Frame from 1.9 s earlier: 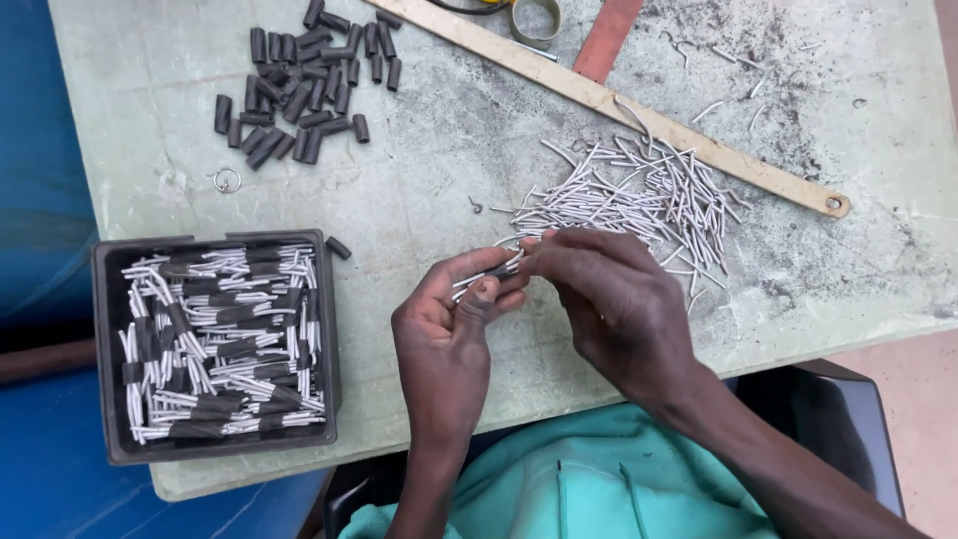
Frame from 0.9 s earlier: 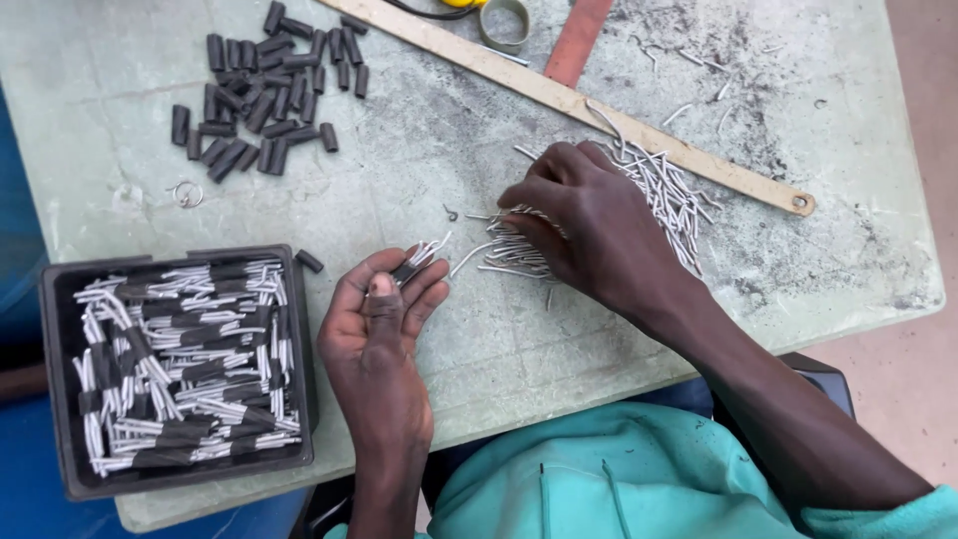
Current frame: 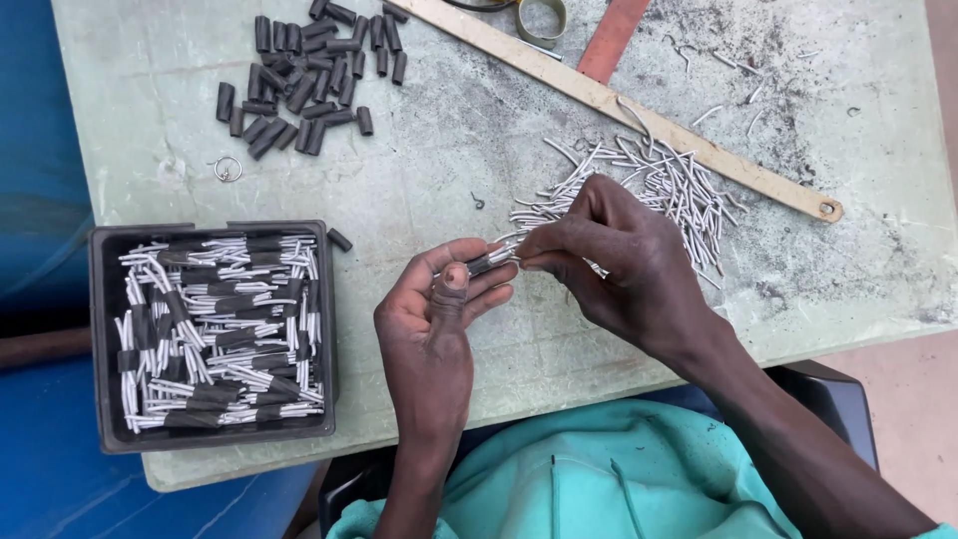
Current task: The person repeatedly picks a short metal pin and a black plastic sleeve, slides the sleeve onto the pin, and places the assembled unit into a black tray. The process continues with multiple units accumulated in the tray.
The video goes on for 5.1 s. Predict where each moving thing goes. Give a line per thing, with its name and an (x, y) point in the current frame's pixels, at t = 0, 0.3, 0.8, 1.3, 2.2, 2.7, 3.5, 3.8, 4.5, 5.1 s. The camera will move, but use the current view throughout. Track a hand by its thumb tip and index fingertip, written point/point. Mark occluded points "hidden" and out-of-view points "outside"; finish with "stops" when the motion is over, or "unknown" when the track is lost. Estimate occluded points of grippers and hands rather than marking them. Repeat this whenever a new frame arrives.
black sleeve with metal pins: (482, 264) (500, 275) (500, 275) (515, 284) (296, 350) (178, 410) hidden hidden hidden hidden
left hand: (456, 259)/(486, 248) (473, 264)/(509, 256) (486, 269)/(515, 257) (494, 291)/(508, 267) (83, 424)/(108, 367) outside (103, 432)/(57, 430) (113, 425)/(66, 424) (126, 355)/(53, 370) (161, 276)/(156, 282)
right hand: (528, 254)/(523, 247) (524, 261)/(552, 279) (533, 271)/(541, 264) (524, 286)/(524, 268) (315, 365)/(314, 348) (157, 427)/(146, 406) (172, 316)/(138, 326) (146, 336)/(106, 346) (232, 168)/(224, 129) (704, 126)/(697, 117)

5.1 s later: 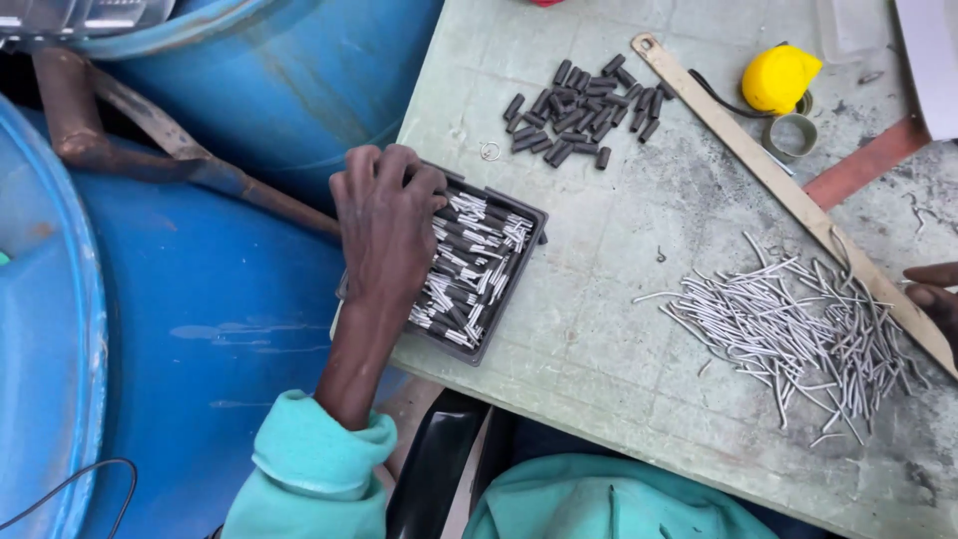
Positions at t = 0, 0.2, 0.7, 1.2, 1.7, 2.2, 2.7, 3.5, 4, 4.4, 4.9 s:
black plastic sleeve: hidden hidden hidden hidden hidden hidden hidden (754, 198) (821, 312) (831, 319) (811, 319)
small bunch of metal pins: hidden hidden hidden hidden (888, 290) (811, 295) (798, 289) outside outside (916, 318) (939, 316)
left hand: (441, 193)/(438, 195) (435, 179)/(433, 188) (635, 246)/(640, 212) (687, 225)/(682, 200) (782, 267)/(775, 266) (812, 281)/(813, 276) (794, 284)/(798, 285) (747, 203)/(751, 195) (838, 321)/(832, 305) (839, 321)/(834, 313) (817, 320)/(815, 314)
right hand: (910, 283)/(904, 273) (919, 295)/(917, 284) (833, 315)/(830, 296) (834, 291)/(836, 279) (895, 300)/(872, 299) (821, 327)/(812, 311) (801, 315)/(808, 294) outside (937, 308)/(939, 302) (869, 315)/(879, 314) (903, 314)/(914, 307)

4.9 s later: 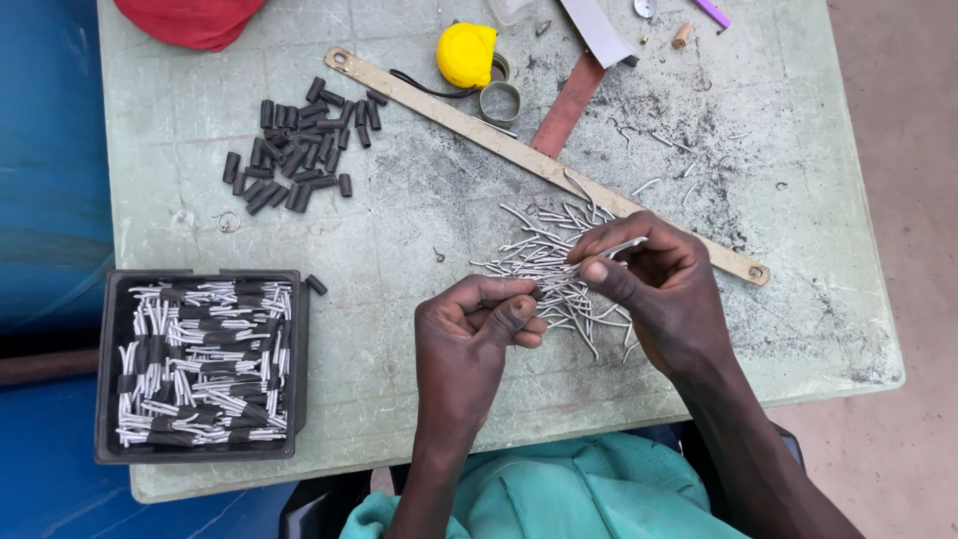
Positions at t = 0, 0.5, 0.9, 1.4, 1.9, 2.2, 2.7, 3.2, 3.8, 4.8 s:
black plastic sleeve: (528, 293) (533, 298) (530, 295) (535, 293) (525, 291) (524, 289) (530, 286) (527, 288) (510, 302) (452, 322)
small bunch of metal pins: (605, 255) (621, 251) (604, 265) (567, 278) (556, 279) (549, 280) (561, 273) (544, 278) (529, 297) hidden
left hand: (529, 294)/(534, 285) (534, 298)/(536, 288) (530, 296)/(533, 287) (537, 294)/(540, 285) (520, 291)/(524, 282) (517, 288)/(520, 280) (520, 286)/(523, 278) (522, 286)/(525, 278) (511, 295)/(507, 293) (442, 323)/(441, 317)
right hand: (581, 264)/(589, 252) (589, 265)/(603, 246) (578, 276)/(585, 257) (558, 283)/(558, 276) (579, 277)/(592, 253) (574, 280)/(553, 277) (592, 257)/(552, 255) (560, 271)/(527, 233) (549, 295)/(544, 290) (536, 286)/(535, 281)

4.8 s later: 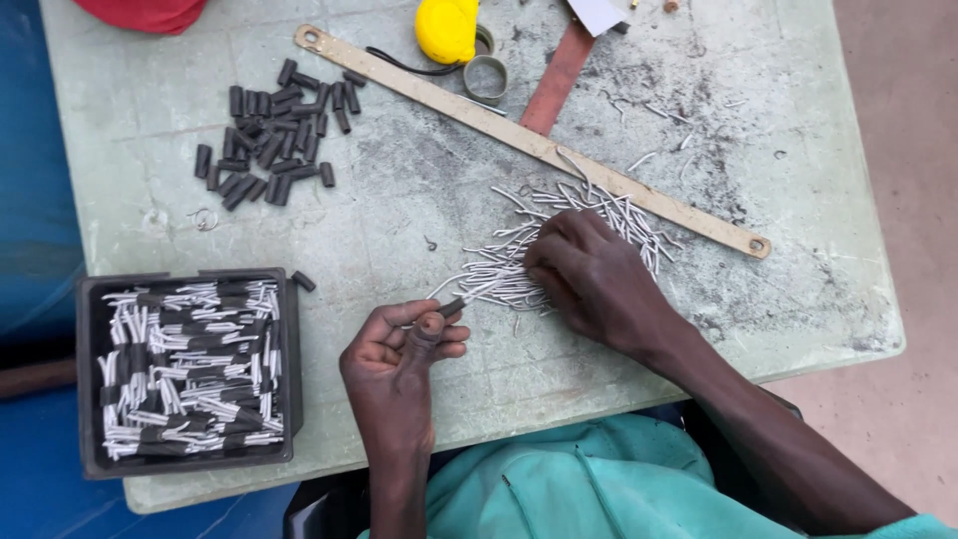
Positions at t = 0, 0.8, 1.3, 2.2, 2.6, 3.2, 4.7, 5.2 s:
black plastic sleeve: (448, 308) (488, 311) (505, 309) (488, 314) (476, 322) (350, 402) hidden hidden
left hand: (437, 310)/(436, 304) (466, 312)/(472, 308) (490, 317)/(492, 310) (452, 311)/(480, 300) (462, 311)/(469, 306) (323, 413)/(336, 379) (175, 408)/(137, 391) (218, 372)/(196, 374)
right hand: (534, 267)/(533, 261) (545, 286)/(534, 286) (536, 305)/(540, 288) (519, 318)/(515, 301) (510, 314)/(514, 306) (365, 421)/(360, 404) (576, 185)/(584, 185) (602, 259)/(598, 237)

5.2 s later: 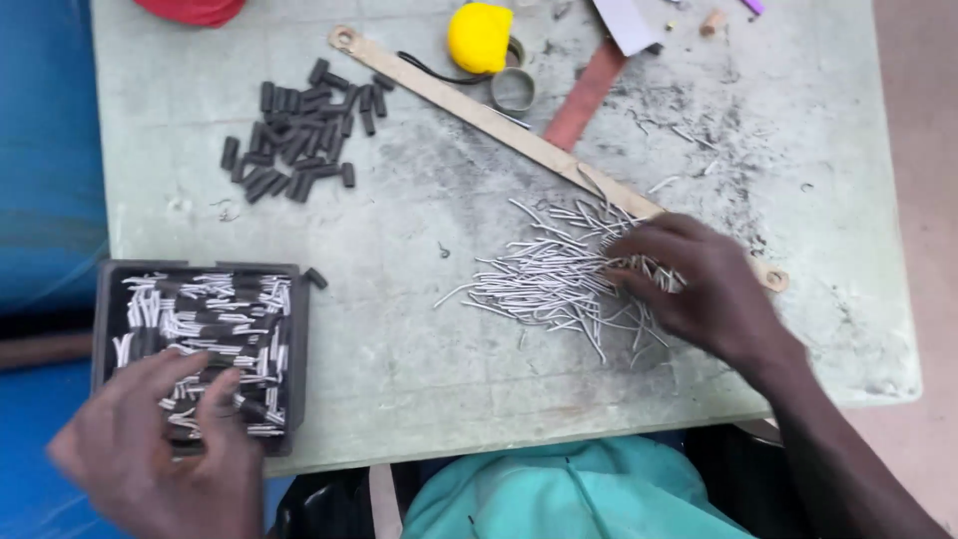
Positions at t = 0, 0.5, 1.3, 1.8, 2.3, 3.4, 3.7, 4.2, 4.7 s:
black plastic sleeve: hidden hidden hidden (434, 131) (524, 272) (551, 300) (546, 304) (522, 310) (535, 321)
small bunch of metal pins: hidden (562, 261) (614, 234) (635, 227) (574, 280) (581, 308) (575, 314) (555, 325) (562, 332)
left hand: (230, 360)/(209, 361) (369, 194)/(353, 173) (384, 94)/(358, 79) (434, 127)/(423, 109) (509, 270)/(511, 255) (542, 298)/(539, 284) (537, 299)/(536, 287) (513, 307)/(516, 295) (524, 315)/(527, 305)
right hand: (611, 280)/(609, 257) (566, 261)/(558, 256) (630, 242)/(619, 219) (640, 241)/(639, 220) (588, 293)/(588, 296) (589, 318)/(586, 311) (585, 324)/(584, 311) (577, 346)/(558, 318) (566, 350)/(570, 338)

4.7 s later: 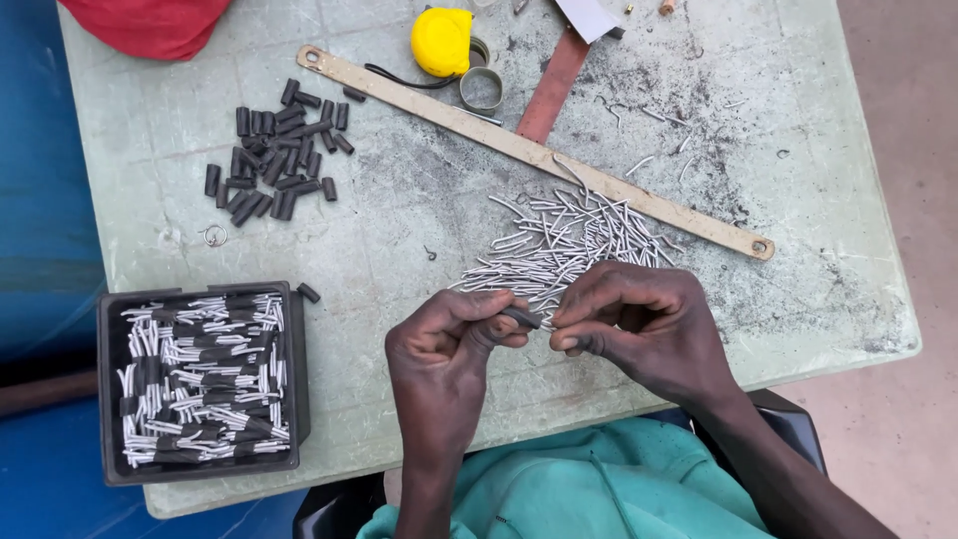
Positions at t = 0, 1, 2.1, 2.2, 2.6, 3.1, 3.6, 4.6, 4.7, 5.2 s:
black plastic sleeve: (521, 316) (462, 330) (484, 314) (484, 312) (491, 325) (481, 329) (505, 325) (469, 327) (471, 327) (477, 324)
short metal pin: hidden (641, 214) (540, 317) (538, 312) (529, 326) (507, 343) (527, 323) hidden hidden hidden
short metal pin: hidden hidden hidden hidden hidden hidden hidden (592, 246) (553, 306) (526, 326)
left hand: (509, 311)/(512, 301) (447, 334)/(452, 314) (461, 318)/(470, 298) (462, 318)/(472, 299) (474, 321)/(480, 301) (470, 312)/(484, 303) (476, 325)/(498, 312) (440, 325)/(454, 317) (449, 323)/(462, 313) (455, 327)/(468, 312)
right hand: (553, 341)/(556, 328) (626, 243)/(625, 234) (578, 330)/(572, 312) (576, 328)/(569, 309) (554, 331)/(548, 329) (524, 339)/(528, 351) (527, 329)/(520, 317) (585, 239)/(596, 232) (581, 277)/(593, 286) (559, 327)/(584, 328)

